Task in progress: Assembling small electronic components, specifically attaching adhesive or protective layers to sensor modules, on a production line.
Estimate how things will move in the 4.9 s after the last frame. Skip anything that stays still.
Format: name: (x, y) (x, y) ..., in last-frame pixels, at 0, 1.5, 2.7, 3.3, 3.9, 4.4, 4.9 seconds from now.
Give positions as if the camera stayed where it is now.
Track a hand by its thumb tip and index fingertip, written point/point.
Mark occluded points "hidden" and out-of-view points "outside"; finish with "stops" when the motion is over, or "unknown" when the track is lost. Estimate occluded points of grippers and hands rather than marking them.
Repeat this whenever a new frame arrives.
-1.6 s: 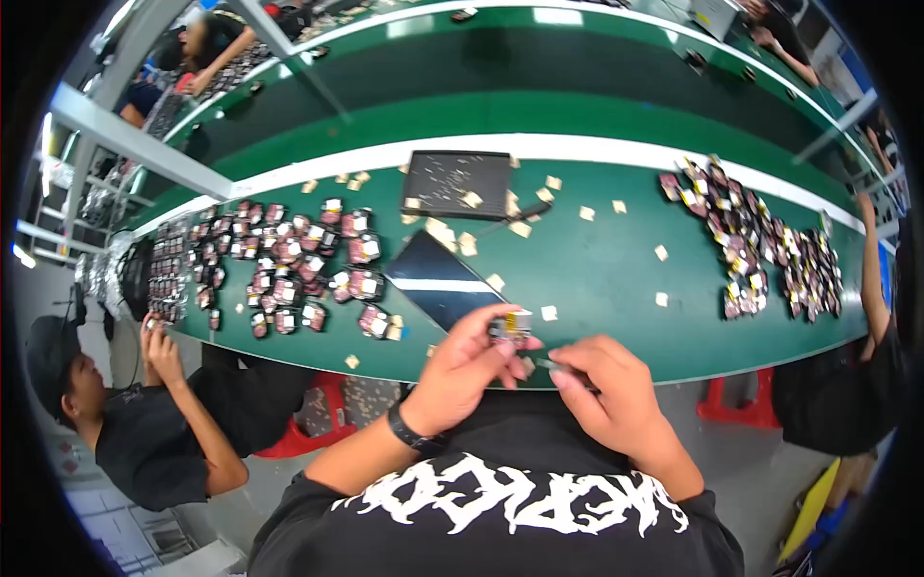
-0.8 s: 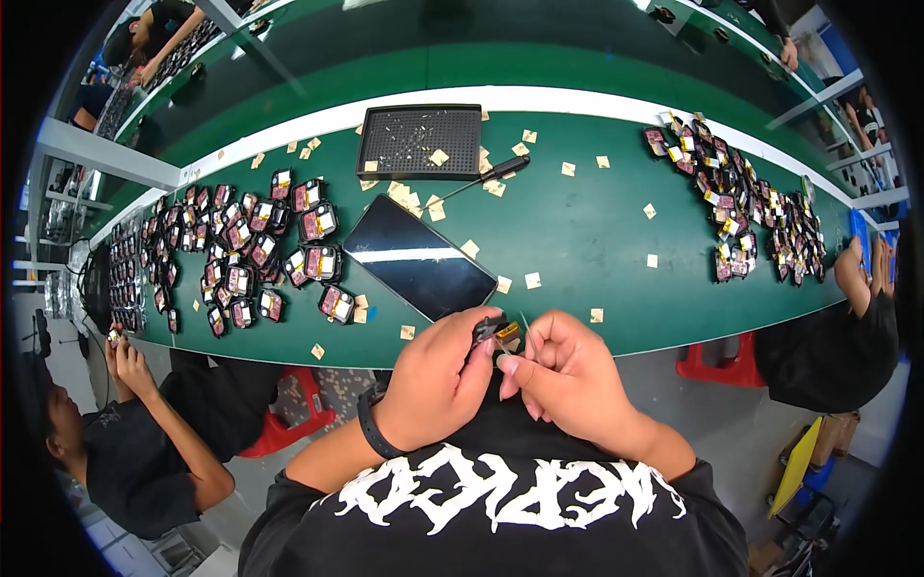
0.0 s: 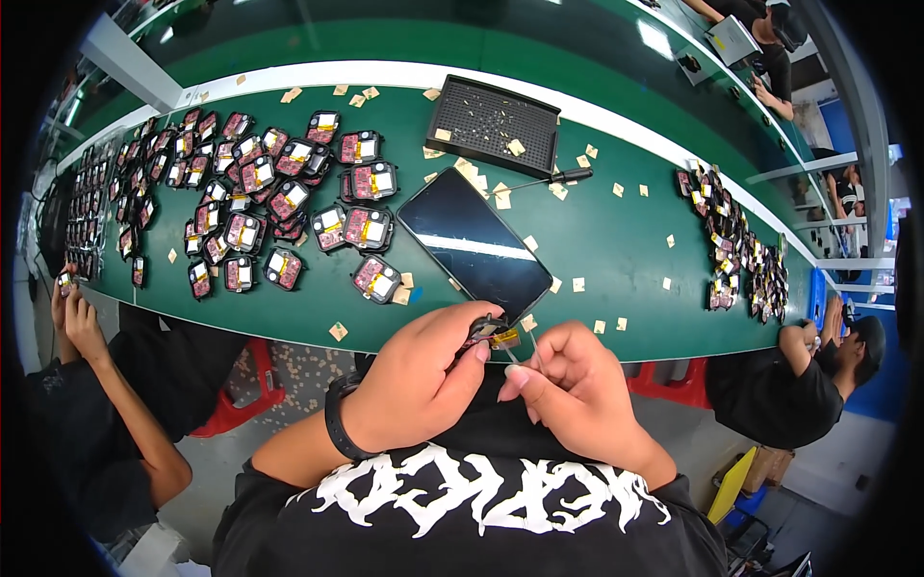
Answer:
black and pink sensor module: (488, 332) (417, 330) (490, 334) (495, 341) (505, 336) stops
metal tweezers: (525, 361) (471, 342) (554, 338) (545, 361) (551, 350) (551, 341) (552, 333)
left hand: (480, 346)/(496, 312) (411, 335)/(432, 315) (481, 348)/(503, 324) (487, 353)/(511, 341) (492, 345)/(517, 329) (499, 355)/(524, 329) (507, 362)/(532, 326)
right hand: (519, 373)/(536, 363) (450, 351)/(484, 344) (515, 358)/(515, 344) (516, 364)/(520, 335) (515, 352)/(520, 340) (515, 351)/(518, 342) (513, 345)/(516, 325)

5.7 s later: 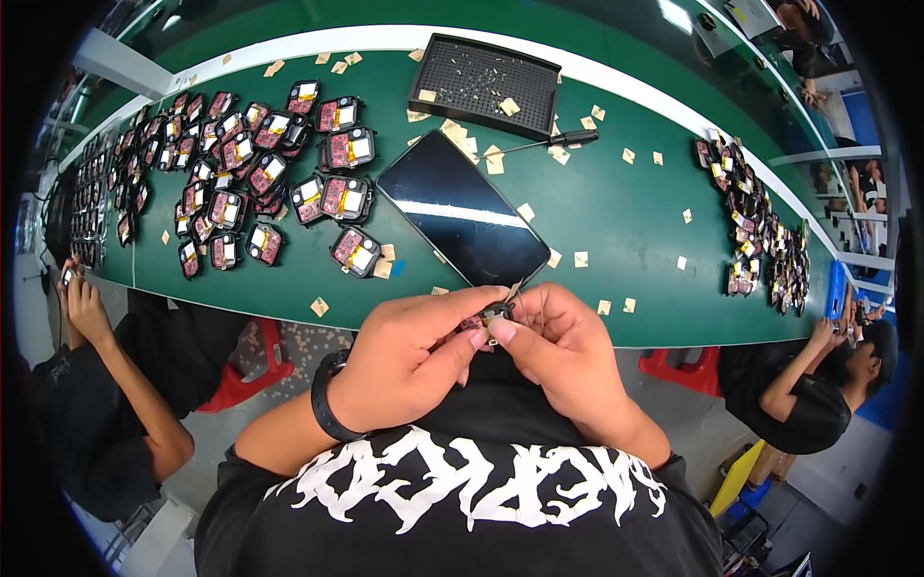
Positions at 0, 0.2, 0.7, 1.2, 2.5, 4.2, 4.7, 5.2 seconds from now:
black and pink sensor module: (491, 319) (487, 324) (490, 346) (486, 338) (504, 357) (466, 331) (458, 319) (235, 198)
metal tweezers: (515, 297) (510, 305) (503, 318) (496, 330) (530, 383) hidden hidden hidden
left hand: (470, 333)/(491, 290) (466, 347)/(495, 292) (459, 368)/(504, 298) (465, 346)/(492, 311) (462, 367)/(522, 311) (449, 348)/(475, 315) (430, 328)/(464, 291) (225, 205)/(222, 199)
right hand: (502, 326)/(501, 319) (504, 337)/(498, 330) (509, 351)/(511, 336) (493, 355)/(496, 342) (554, 384)/(555, 375) (648, 326)/(658, 312) (735, 302)/(752, 285) (732, 292)/(745, 267)

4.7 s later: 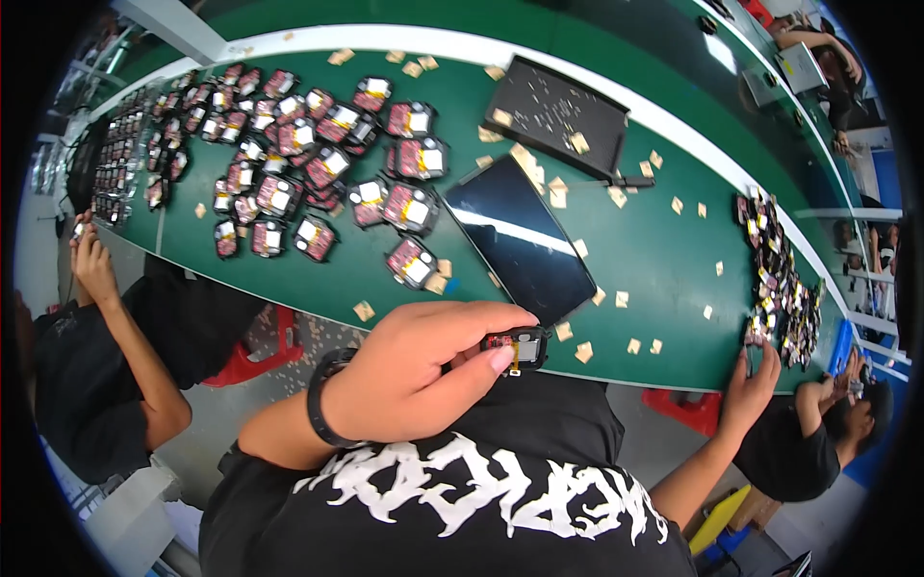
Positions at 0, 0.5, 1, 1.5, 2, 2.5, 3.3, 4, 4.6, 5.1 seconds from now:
black and pink sensor module: (515, 346) (292, 183) hidden hidden hidden hidden hidden hidden hidden hidden
bunch of sensor modules: (762, 264) (762, 264) (762, 264) (762, 264) (759, 273) (749, 286) (692, 297) (701, 294) stops
black and pink sensor module: (742, 209) (742, 209) (742, 209) (742, 209) (742, 209) (742, 209) (742, 209) (730, 201) (751, 173) (608, 331)
left hand: (488, 351)/(525, 320) (280, 188)/(277, 181) (249, 161)/(231, 148) (659, 259)/(698, 195) (772, 254)/(782, 239) (761, 286)/(771, 275) (699, 285)/(720, 274) (726, 218)/(731, 197) (748, 192)/(742, 176) (603, 341)/(623, 295)
right hand: (749, 356)/(767, 341) (747, 346)/(763, 323) (731, 327)/(770, 303) (725, 329)/(773, 306) (725, 326)/(773, 300) (721, 325)/(775, 296) (660, 339)/(724, 295) (665, 353)/(726, 324) (649, 390)/(691, 379) (656, 417)/(663, 396)

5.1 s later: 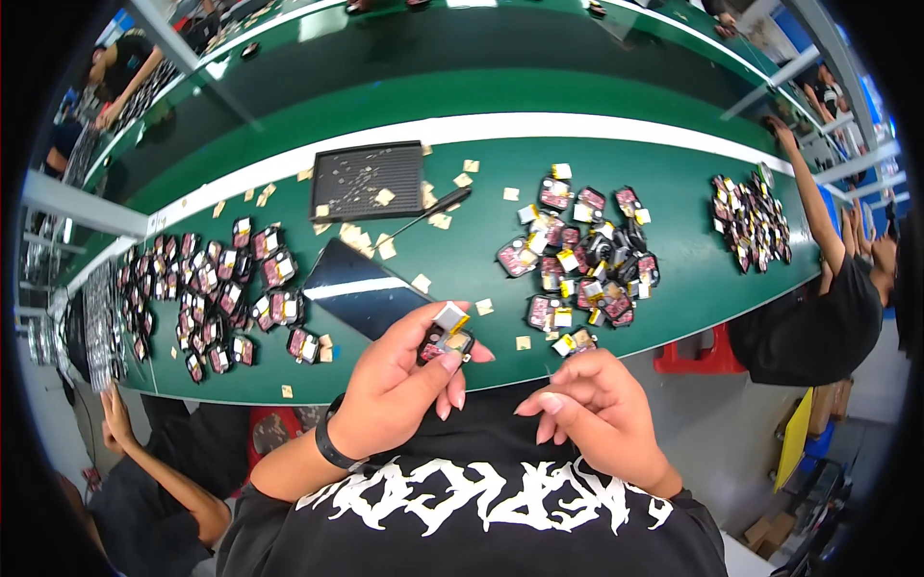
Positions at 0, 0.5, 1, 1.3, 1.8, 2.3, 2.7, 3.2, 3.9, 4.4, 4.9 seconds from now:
metal tweezers: (546, 382) (444, 382) (431, 372) hidden hidden hidden hidden hidden hidden hidden hidden
black and pink sensor module: (446, 343) (378, 350) (343, 348) (352, 347) (361, 347) (370, 350) (376, 350) (375, 363) (360, 332) (353, 348) (328, 352)
left hand: (449, 354)/(462, 305) (406, 373)/(425, 320) (384, 361)/(421, 325) (395, 370)/(425, 324) (401, 366)/(424, 320) (408, 375)/(428, 325) (409, 375)/(432, 323) (408, 370)/(447, 337) (396, 341)/(425, 312) (392, 371)/(417, 312) (377, 368)/(397, 311)
right hand: (553, 402)/(557, 378) (445, 391)/(456, 376) (438, 380)/(458, 366) (454, 369)/(462, 326) (430, 365)/(434, 357) (434, 359)/(439, 349) (434, 363)/(443, 358) (447, 372)/(463, 349) (586, 380)/(616, 347) (589, 368)/(611, 345) (593, 374)/(613, 351)

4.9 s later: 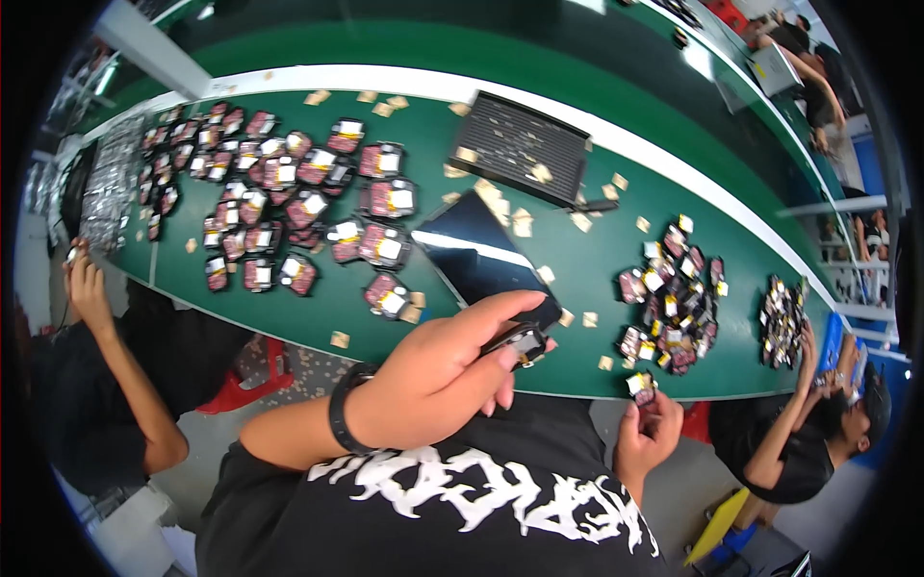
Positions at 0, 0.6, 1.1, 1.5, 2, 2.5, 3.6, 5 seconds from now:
black and pink sensor module: (520, 343) (279, 199) hidden hidden hidden hidden hidden hidden
black and pink sensor module: (642, 391) (584, 377) (511, 344) (490, 324) (511, 338) (516, 348) (518, 350) (487, 341)
left hand: (498, 355)/(535, 301) (278, 205)/(277, 185) (472, 347)/(499, 296) (497, 345)/(492, 298) (505, 354)/(518, 317) (505, 359)/(537, 340) (511, 367)/(539, 328) (473, 362)/(516, 304)
right hand: (629, 408)/(655, 393) (578, 391)/(610, 362) (509, 371)/(547, 330) (553, 368)/(555, 348) (545, 365)/(543, 343) (543, 376)/(558, 330) (532, 366)/(542, 362) (634, 319)/(637, 286)

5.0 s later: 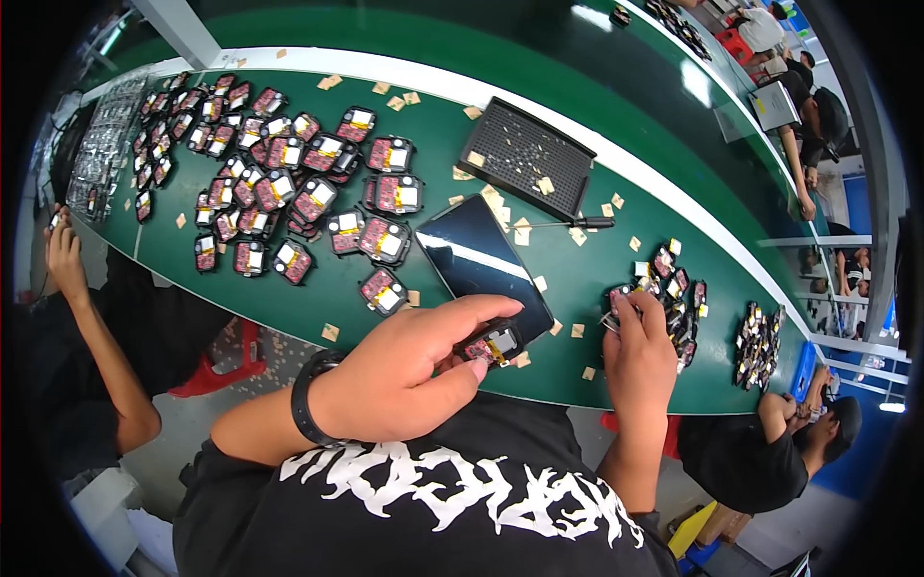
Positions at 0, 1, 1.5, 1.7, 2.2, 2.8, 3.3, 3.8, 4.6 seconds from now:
black and pink sensor module: (492, 345) (270, 126) hidden hidden hidden hidden hidden hidden hidden
black and pink sensor module: (618, 300) (562, 343) (514, 322) (525, 321) (533, 323) (539, 328) (528, 335) (528, 349) (563, 364)
left hand: (466, 364)/(511, 310) (278, 130)/(262, 112) (521, 344)/(541, 293) (516, 340)/(535, 284) (515, 344)/(546, 293) (522, 351)/(554, 302) (520, 348)/(544, 324) (518, 358)/(545, 337) (550, 369)/(580, 353)
right hand: (616, 331)/(622, 299) (560, 378)/(569, 368) (584, 381)/(572, 351) (567, 373)/(557, 361) (535, 364)/(529, 369) (533, 367)/(550, 366) (533, 376)/(554, 371) (540, 367)/(556, 333) (566, 386)/(578, 375)

